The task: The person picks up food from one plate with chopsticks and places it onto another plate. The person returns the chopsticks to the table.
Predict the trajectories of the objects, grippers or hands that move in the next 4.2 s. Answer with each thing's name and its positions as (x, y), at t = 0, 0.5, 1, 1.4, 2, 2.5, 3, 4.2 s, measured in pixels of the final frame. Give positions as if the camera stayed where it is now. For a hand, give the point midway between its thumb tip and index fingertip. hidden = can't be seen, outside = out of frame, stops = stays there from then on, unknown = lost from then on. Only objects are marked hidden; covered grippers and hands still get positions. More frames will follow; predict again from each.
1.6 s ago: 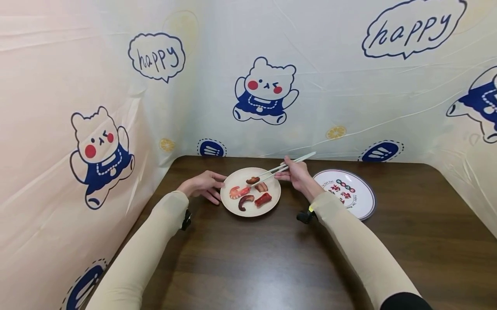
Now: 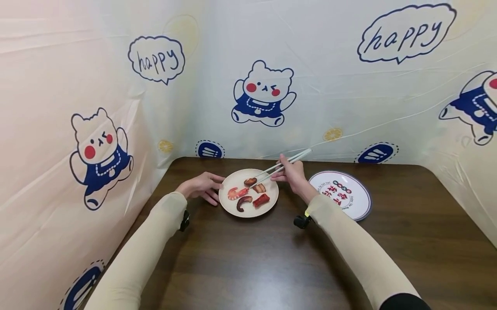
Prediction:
pale green chopsticks: (280, 167) (279, 167) (282, 166) (287, 166) (294, 169) (301, 173) (310, 176) (317, 183)
right hand: (272, 159) (273, 159) (274, 158) (279, 159) (284, 163) (291, 166) (300, 169) (301, 180)

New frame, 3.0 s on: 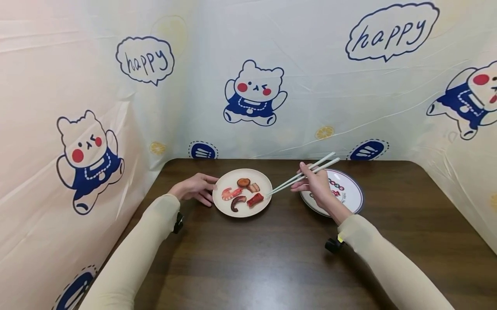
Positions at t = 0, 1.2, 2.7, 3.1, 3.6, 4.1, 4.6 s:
pale green chopsticks: (303, 175) (309, 182) (289, 219) (289, 222) stops
right hand: (293, 168) (294, 179) (276, 222) (280, 223) stops

